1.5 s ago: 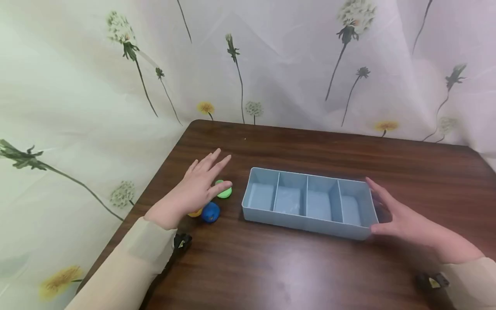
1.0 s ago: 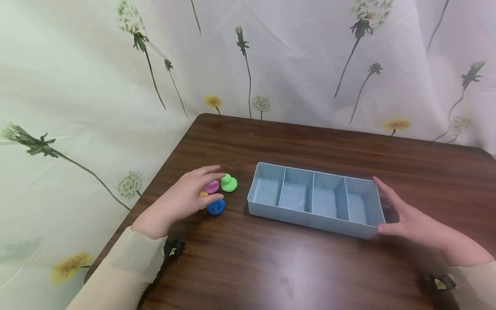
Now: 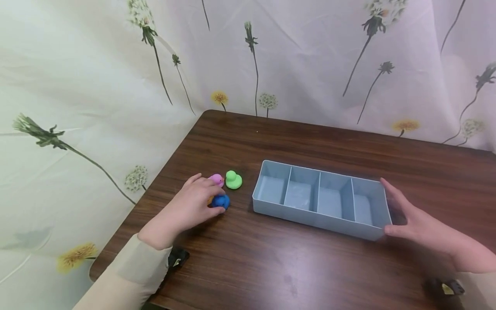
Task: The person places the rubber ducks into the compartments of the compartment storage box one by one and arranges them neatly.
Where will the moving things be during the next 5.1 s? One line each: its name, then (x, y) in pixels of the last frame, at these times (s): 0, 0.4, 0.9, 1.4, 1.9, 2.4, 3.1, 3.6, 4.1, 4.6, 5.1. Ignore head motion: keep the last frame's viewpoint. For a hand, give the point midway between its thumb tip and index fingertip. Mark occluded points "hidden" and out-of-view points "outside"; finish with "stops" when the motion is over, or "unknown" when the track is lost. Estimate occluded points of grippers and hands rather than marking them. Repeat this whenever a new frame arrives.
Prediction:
blue rubber duck: (221, 202) (222, 202) (226, 196) (242, 180) (269, 175) (274, 177) (278, 184) (278, 186) stops
left hand: (215, 204) (217, 204) (219, 197) (235, 181) (263, 176) (269, 178) (273, 184) (274, 186) (272, 188) stops

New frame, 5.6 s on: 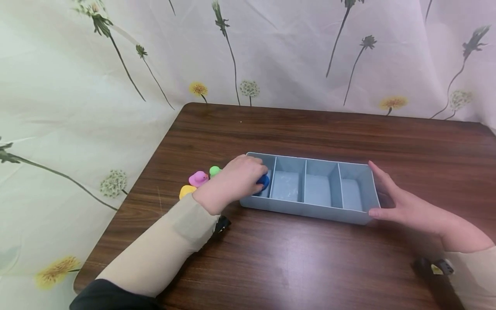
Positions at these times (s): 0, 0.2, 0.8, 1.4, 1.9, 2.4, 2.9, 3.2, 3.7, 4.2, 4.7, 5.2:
yellow rubber duck: (187, 192) (187, 192) (187, 192) (187, 192) (187, 192) (187, 192) (187, 192) (186, 195) (186, 194) (187, 192) (187, 186) (196, 177)
left hand: (253, 183) (252, 184) (253, 184) (251, 172) (211, 156) (190, 170) (178, 189) (178, 194) (179, 197) (178, 195) (176, 190) (186, 180)

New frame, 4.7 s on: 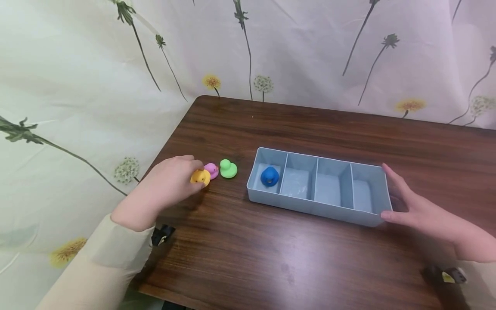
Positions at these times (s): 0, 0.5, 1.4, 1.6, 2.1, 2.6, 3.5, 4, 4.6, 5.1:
yellow rubber duck: (201, 177) (211, 168) (249, 154) (256, 154) (275, 157) (289, 161) (301, 169) (305, 175) (305, 180) (305, 181)
left hand: (189, 181) (199, 171) (240, 155) (247, 155) (267, 158) (279, 163) (290, 171) (293, 177) (292, 181) (291, 182)

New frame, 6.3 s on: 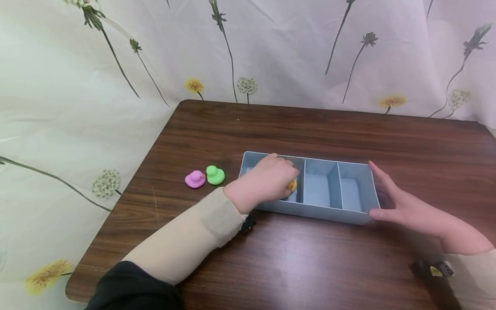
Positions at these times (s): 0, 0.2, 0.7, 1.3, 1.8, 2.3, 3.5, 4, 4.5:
left hand: (279, 186) (279, 186) (280, 187) (279, 187) (278, 180) (226, 145) (184, 176) (186, 177) (179, 174)

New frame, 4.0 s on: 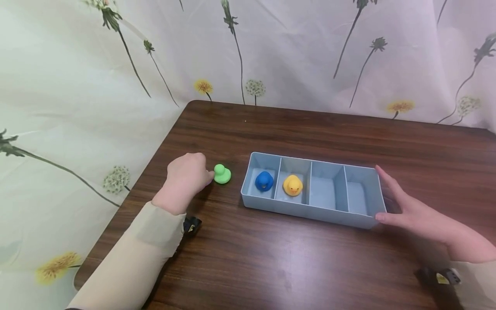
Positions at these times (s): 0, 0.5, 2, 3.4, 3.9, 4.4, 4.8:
pink rubber duck: (205, 175) (203, 169) (239, 155) (288, 165) (309, 169) (326, 172) (333, 174)
left hand: (195, 175) (188, 172) (223, 159) (271, 167) (294, 170) (309, 173) (316, 173)

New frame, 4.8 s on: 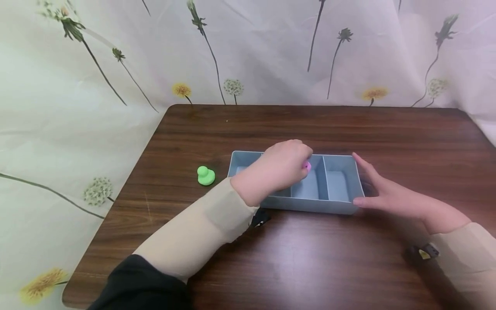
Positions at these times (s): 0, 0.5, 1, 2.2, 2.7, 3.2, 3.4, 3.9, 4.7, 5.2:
pink rubber duck: (307, 166) (313, 174) (313, 178) hidden hidden hidden hidden hidden (305, 181) (305, 181)
left hand: (292, 167) (303, 172) (302, 175) (304, 181) (303, 182) (300, 182) (301, 182) (301, 182) (252, 145) (206, 146)

